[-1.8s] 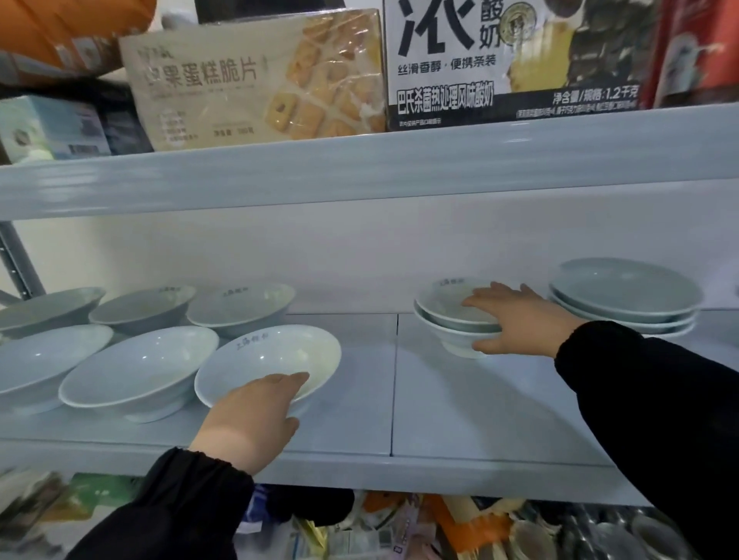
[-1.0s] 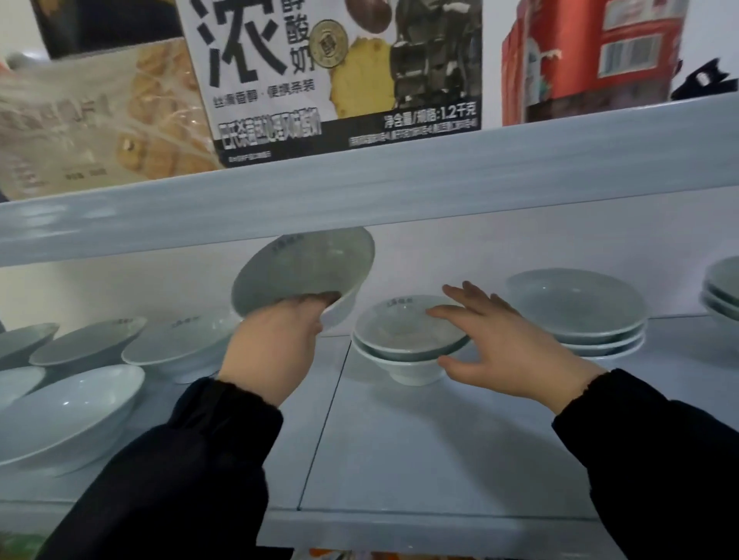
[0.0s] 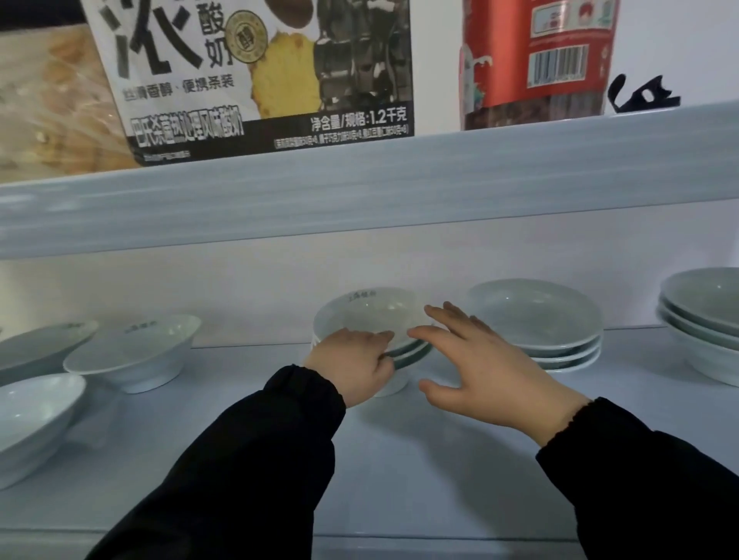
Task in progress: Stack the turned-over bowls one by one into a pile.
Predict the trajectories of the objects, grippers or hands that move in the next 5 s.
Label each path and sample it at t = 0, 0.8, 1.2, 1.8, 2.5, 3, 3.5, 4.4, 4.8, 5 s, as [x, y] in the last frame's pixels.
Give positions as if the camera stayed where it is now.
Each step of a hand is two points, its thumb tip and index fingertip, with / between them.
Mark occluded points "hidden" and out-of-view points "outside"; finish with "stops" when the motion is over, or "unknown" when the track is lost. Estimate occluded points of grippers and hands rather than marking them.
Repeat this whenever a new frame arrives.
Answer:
pale ceramic bowl: [29, 421] [29, 421] [29, 421] [29, 421] [36, 427] [152, 300] [163, 341] [177, 340] stops
left hand: [385, 352]/[390, 328] outside outside outside outside outside outside unknown
right hand: [421, 382]/[408, 328] [85, 477]/[105, 399] [2, 468]/[19, 399] outside outside [72, 338]/[72, 344] [80, 369]/[101, 377] [60, 371]/[72, 344] [72, 360]/[80, 334] [69, 358]/[75, 332]

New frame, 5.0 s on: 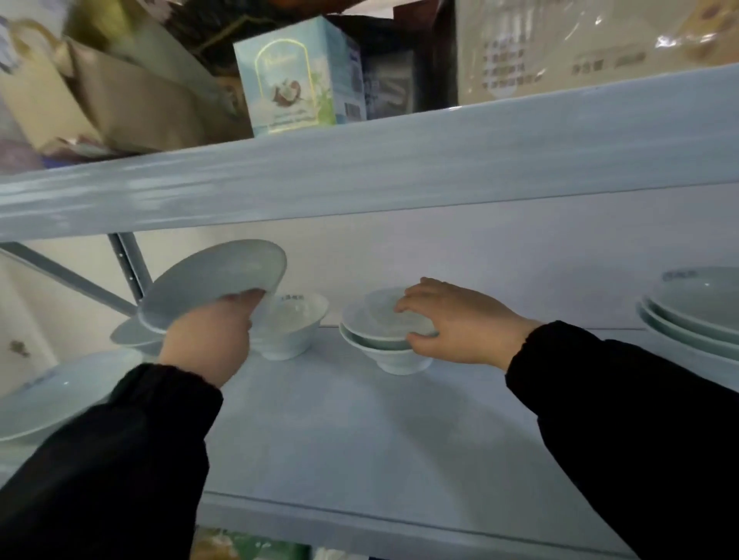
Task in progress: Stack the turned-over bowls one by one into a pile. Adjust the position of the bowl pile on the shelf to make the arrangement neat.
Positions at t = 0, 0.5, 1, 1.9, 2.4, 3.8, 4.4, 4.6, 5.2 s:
pale ceramic bowl: [212, 286] [277, 304] [277, 320] stops
pale ceramic bowl: [58, 395] [58, 395] [58, 395] [58, 395] [58, 395] [267, 301] [274, 299] stops
pale ceramic bowl: [133, 334] [133, 334] [133, 334] [133, 334] [133, 334] [133, 334] [133, 334] [151, 329] [142, 312]
left hand: [238, 319]/[262, 287] [281, 316]/[292, 308] [278, 319]/[277, 295] [27, 499]/[25, 472] outside [15, 439]/[41, 406] outside/[20, 396] outside/[6, 391] [32, 403]/[50, 377]
right hand: [407, 330]/[392, 302] [389, 331]/[376, 302] [367, 343]/[351, 311] [144, 436]/[118, 414] [86, 421]/[70, 409] [276, 317]/[279, 319] [141, 348]/[140, 330] [141, 356]/[148, 346] [160, 326]/[156, 335]

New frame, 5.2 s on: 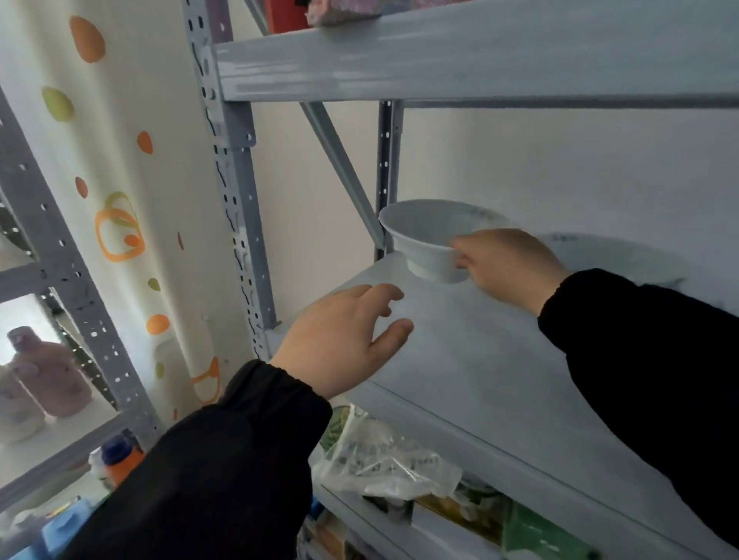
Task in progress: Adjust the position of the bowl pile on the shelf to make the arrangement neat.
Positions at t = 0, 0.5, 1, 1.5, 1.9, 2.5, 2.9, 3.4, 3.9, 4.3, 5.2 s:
pale ceramic bowl: [593, 289] [593, 289] [593, 289] [593, 289] [593, 289] [593, 289] [593, 289] [579, 302] [586, 338] [609, 368] [546, 356]
pale ceramic bowl: [612, 261] [612, 261] [612, 261] [612, 261] [612, 261] [612, 261] [612, 261] [593, 265] [603, 291] [627, 317] [564, 309]
pale ceramic bowl: [448, 234] outside outside outside stops
pale ceramic bowl: [589, 317] [589, 317] [589, 317] [589, 317] [589, 317] [589, 317] [589, 317] [573, 321] [582, 359] [605, 394] [539, 380]
left hand: [410, 315]/[405, 287] [721, 331]/[690, 297] outside outside outside [623, 278]/[594, 240] [542, 226]/[517, 230] [535, 234]/[544, 252] [527, 262]/[544, 283] [538, 281]/[548, 298] [471, 282]/[484, 291]
right hand: [472, 257]/[475, 267] outside outside outside outside [727, 351]/outside [669, 276]/[683, 277] [667, 259]/[672, 270] [692, 302]/[671, 291] outside/[704, 315] [673, 332]/[644, 310]

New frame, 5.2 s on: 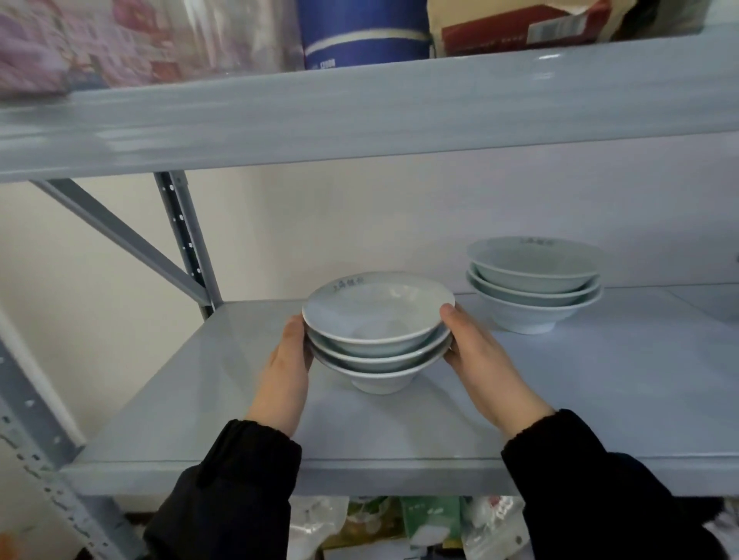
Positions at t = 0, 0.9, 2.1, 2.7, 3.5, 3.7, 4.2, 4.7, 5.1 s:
pale ceramic bowl: [533, 293] [533, 293] [533, 293] [533, 293] [533, 293] [533, 293] [533, 293] [540, 305] [547, 313]
pale ceramic bowl: [379, 356] [332, 354] stops
pale ceramic bowl: [378, 312] [329, 311] stops
pale ceramic bowl: [532, 316] [532, 316] [532, 316] [532, 316] [532, 316] [532, 316] [532, 316] [538, 323] [546, 330]
pale ceramic bowl: [380, 378] [333, 377] stops
left hand: [300, 315]/[314, 318] [254, 314]/[280, 311] [299, 291]/[255, 242] [486, 296]/[448, 240] [518, 253]/[507, 243] [504, 260]/[477, 254] [490, 257]/[489, 272] [474, 273]/[468, 258] [491, 263]/[470, 263]
right hand: [439, 308]/[423, 295] [375, 317]/[373, 295] [447, 319]/[459, 293] [583, 318]/[584, 292] outside/[712, 259] [733, 253]/[700, 250] [624, 244]/[597, 249] [622, 252]/[592, 247] [627, 254]/[606, 252]

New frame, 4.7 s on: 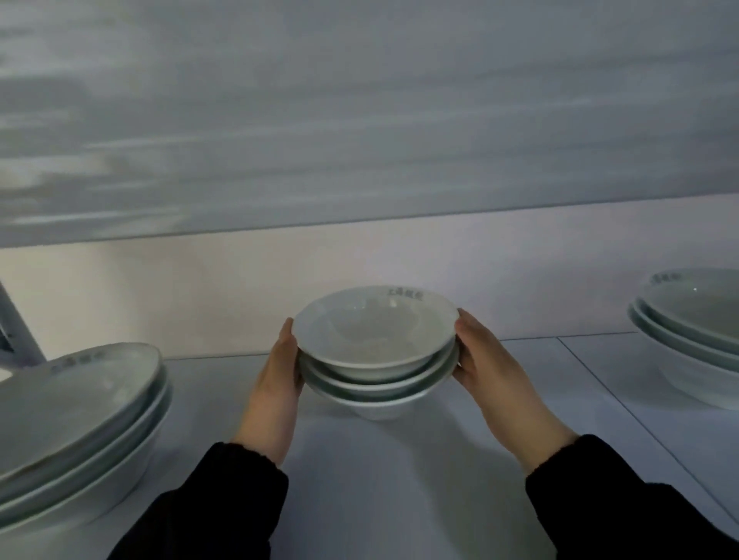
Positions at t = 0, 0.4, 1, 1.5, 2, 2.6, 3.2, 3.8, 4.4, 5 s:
pale ceramic bowl: [378, 382] [384, 393] [358, 441] [313, 476] [290, 497] [286, 493] [235, 481] stops
pale ceramic bowl: [375, 330] [380, 337] [347, 374] [299, 404] [278, 418] [279, 414] [226, 413] stops
pale ceramic bowl: [379, 404] [385, 415] [355, 476] [291, 525] outside outside outside stops
left hand: [292, 342]/[296, 320] [292, 337]/[298, 327] [240, 407]/[247, 358] [153, 452]/[159, 400] [102, 469]/[114, 410] [85, 463]/[70, 413] [74, 525]/[77, 359] outside/[687, 390] [729, 407]/[673, 360] [688, 347]/[635, 311]
right hand: [453, 322]/[435, 308] [464, 322]/[448, 316] [437, 371]/[421, 337] [374, 413]/[363, 373] [317, 467]/[329, 395] [303, 458]/[352, 391] [491, 502]/[514, 408] outside outside outside

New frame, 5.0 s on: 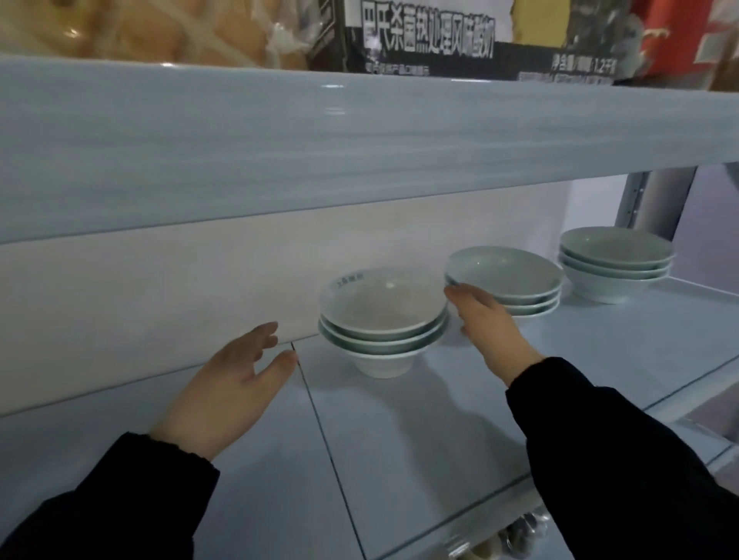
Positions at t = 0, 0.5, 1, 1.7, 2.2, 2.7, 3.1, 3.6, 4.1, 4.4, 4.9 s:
pale ceramic bowl: [383, 301] [384, 303] [342, 321] [229, 373] [150, 417] [136, 434] [147, 436] [151, 424] [151, 424] [151, 424] hidden
pale ceramic bowl: [383, 339] [391, 340] [353, 366] [233, 440] [138, 510] [108, 550] outside outside outside outside hidden
pale ceramic bowl: [385, 361] [391, 361] [354, 388] [248, 459] [178, 515] [166, 541] [173, 549] [185, 503] [185, 503] [185, 503] hidden
left hand: [291, 347]/[278, 318] [253, 381]/[230, 352] [217, 404]/[188, 373] [18, 493]/[0, 444] outside outside outside outside [387, 407]/[349, 337] [533, 395]/[482, 356] [569, 366]/[519, 334]
right hand: [442, 287]/[443, 286] [422, 276]/[407, 282] [389, 302]/[375, 306] [284, 336]/[267, 348] [234, 384]/[215, 382] [193, 404]/[214, 350] [201, 421]/[226, 365] [265, 415]/[288, 344] [498, 402]/[482, 340] [604, 385]/[574, 340] [632, 367]/[593, 330]

